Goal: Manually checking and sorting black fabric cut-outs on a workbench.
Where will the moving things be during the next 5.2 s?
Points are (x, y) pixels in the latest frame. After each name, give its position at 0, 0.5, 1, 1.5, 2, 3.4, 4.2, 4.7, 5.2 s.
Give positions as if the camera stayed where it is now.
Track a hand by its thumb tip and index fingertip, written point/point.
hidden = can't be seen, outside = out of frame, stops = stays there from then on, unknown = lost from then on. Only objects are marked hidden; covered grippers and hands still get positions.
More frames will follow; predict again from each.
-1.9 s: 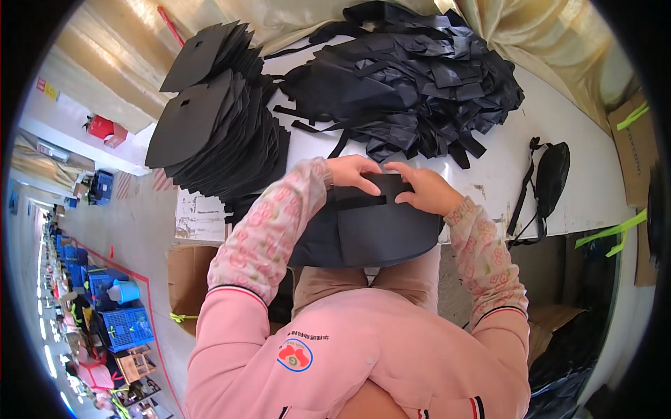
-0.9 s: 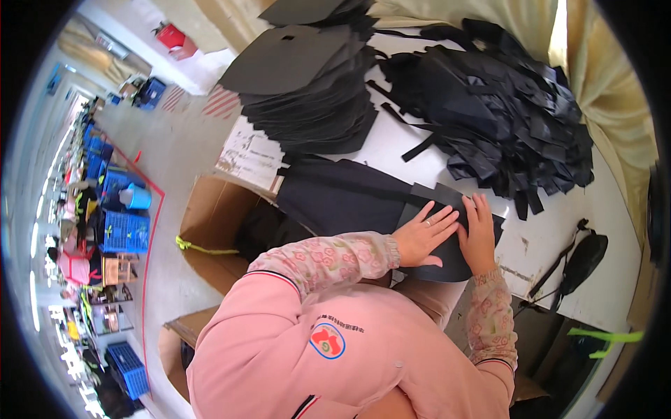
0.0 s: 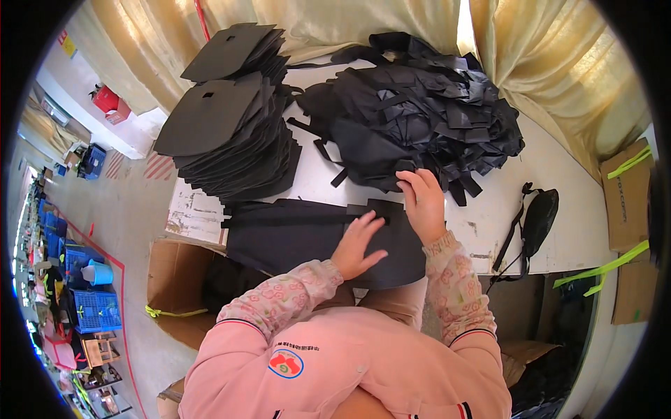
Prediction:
black fabric piece with strap: (369, 152) (376, 159) (376, 171) (362, 200) (361, 199) (330, 243) (313, 248) (319, 246) (333, 247)
stiff black slotted panel: (207, 115) (207, 115) (207, 115) (207, 115) (207, 115) (207, 115) (207, 115) (206, 111) (319, 201)
left hand: (385, 259)/(384, 223) (371, 171)/(370, 141) (361, 158)/(362, 153) (378, 193)/(379, 174) (377, 202)/(371, 164) (250, 219)/(244, 212) (273, 166)/(260, 139) (203, 143)/(206, 121) (275, 233)/(291, 209)
right hand: (405, 183)/(403, 175) (399, 161)/(412, 120) (429, 159)/(429, 142) (379, 195)/(385, 158) (375, 221)/(377, 187) (381, 251)/(380, 224) (319, 224)/(310, 210) (334, 210)/(330, 209) (346, 193)/(350, 191)

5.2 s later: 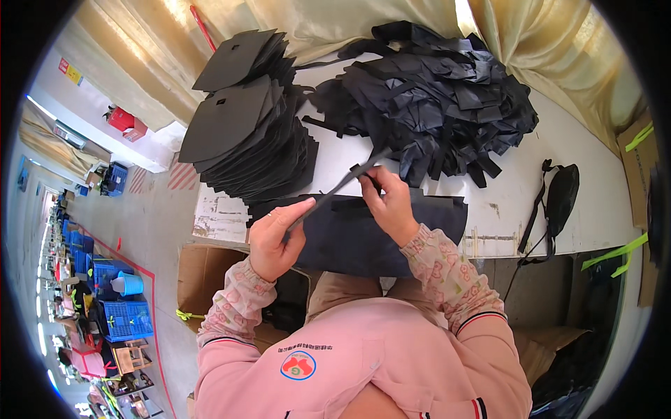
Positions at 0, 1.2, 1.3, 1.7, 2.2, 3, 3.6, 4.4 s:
black fabric piece with strap: (354, 237) (334, 233) (334, 234) (347, 248) stops
stiff black slotted panel: (335, 191) (403, 234) (409, 234) (408, 233) (406, 238) (412, 236) stops
left hand: (295, 225)/(309, 200) (221, 190)/(218, 192) (208, 197)/(203, 197) (380, 206)/(383, 188) (396, 219)/(412, 207) (394, 270)/(414, 240) (379, 165)/(371, 131) (357, 145)/(358, 131)
right hand: (363, 182)/(366, 180) (417, 213)/(414, 194) (421, 216)/(419, 196) (417, 218)/(416, 190) (416, 218)/(416, 193) (416, 186)/(417, 175) (403, 182)/(406, 169) (422, 95)/(421, 59)

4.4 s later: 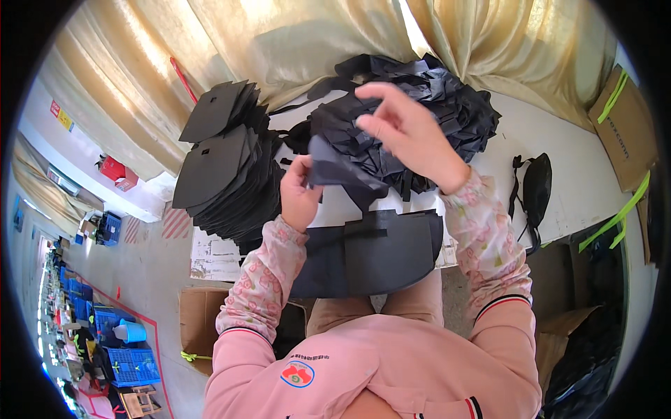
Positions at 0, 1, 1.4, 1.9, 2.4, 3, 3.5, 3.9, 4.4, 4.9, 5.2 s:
black fabric piece with strap: (344, 173) (383, 268) (369, 255) (339, 297) (341, 260) (332, 262) (336, 263) (328, 261) (316, 264) stops
left hand: (324, 179)/(322, 166) (369, 231)/(376, 219) (302, 212)/(307, 198) (228, 287)/(227, 280) (266, 250)/(260, 245) (238, 247)/(239, 242) (259, 250)/(258, 244) (276, 250)/(278, 241) (243, 203)/(231, 188) (231, 192)/(218, 178) (241, 186)/(223, 174)
right hand: (365, 125)/(362, 94) (426, 300)/(422, 293) (467, 299)/(457, 303) (444, 290)/(436, 292) (424, 228)/(417, 224) (387, 274)/(377, 242) unknown

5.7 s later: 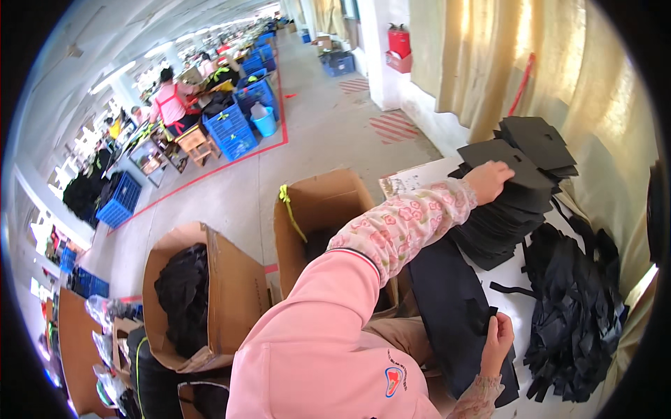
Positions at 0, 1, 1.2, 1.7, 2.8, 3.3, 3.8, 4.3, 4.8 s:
black fabric piece with strap: (451, 309) (461, 344) (480, 350) (472, 290) (473, 335) stops
stiff black slotted panel: (507, 166) (517, 327) (517, 328) (518, 344) (517, 379) (520, 378) (525, 382) stops
black fabric piece with strap: hidden hidden hidden hidden hidden hidden hidden (563, 286) (548, 299)
left hand: (502, 186)/(513, 177) (485, 312)/(510, 296) (503, 308)/(514, 301) (505, 267)/(507, 264) (495, 346)/(504, 351) (497, 349)/(506, 352) (459, 369)/(492, 360) (458, 371)/(490, 363) (526, 307)/(528, 308)
right hand: (496, 318)/(494, 318) (513, 314)/(516, 308) (516, 312)/(510, 307) (512, 343)/(516, 328) (504, 366)/(519, 360) (499, 366)/(513, 364) (509, 357)/(518, 354) (544, 309)/(545, 308) (499, 335)/(509, 326)

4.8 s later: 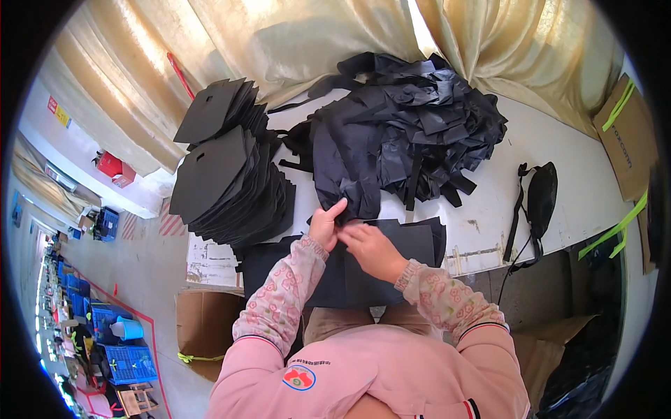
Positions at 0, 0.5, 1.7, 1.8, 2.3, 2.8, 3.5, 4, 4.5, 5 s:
black fabric piece with strap: (346, 173) (342, 185) (352, 277) (347, 271) (355, 317) (338, 270) (342, 267) (335, 268) (327, 276) (313, 269)
left hand: (344, 200)/(350, 195) (343, 221)/(337, 207) (365, 275)/(375, 270) (348, 258)/(355, 252) (234, 290)/(231, 278) (255, 270)/(247, 261) (246, 266)/(242, 253) (225, 250)/(225, 243) (286, 248)/(290, 237) (237, 194)/(222, 175)
right hand: (355, 245)/(348, 232) (365, 210)/(365, 203) (404, 350)/(412, 333) (419, 347)/(426, 335) (482, 320)/(483, 315) (424, 244)/(428, 241) (384, 288)/(379, 251) (386, 289)/(377, 250) (299, 245)/(293, 237) (326, 243)/(327, 247)

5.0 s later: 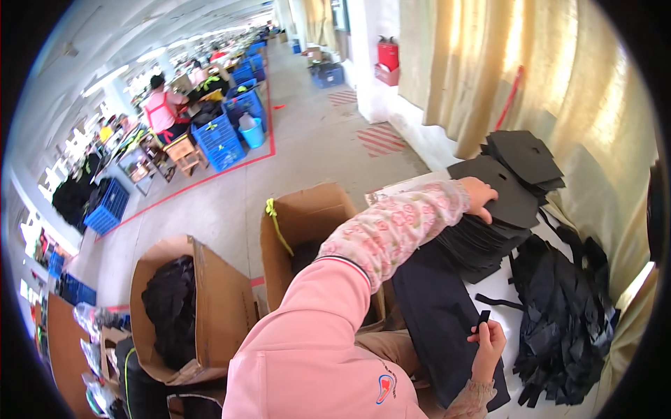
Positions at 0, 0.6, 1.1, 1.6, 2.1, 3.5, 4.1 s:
black fabric piece with strap: (440, 314) (444, 319) (451, 338) (430, 270) (435, 287) (436, 352) (436, 352)
stiff black slotted panel: (497, 192) (513, 172) (528, 276) (485, 340) (490, 364) (477, 374) (470, 385)
left hand: (488, 224)/(494, 199) (500, 200)/(514, 179) (472, 293)/(498, 281) (473, 333)/(504, 301) (507, 345)/(514, 338) (442, 238)/(445, 221) (483, 374)/(492, 372)
right hand: (485, 324)/(480, 325) (502, 308)/(499, 309) (527, 296)/(526, 294) (513, 340)/(519, 329) (514, 350)/(510, 348) (501, 377)/(505, 373) (494, 390)/(504, 386)

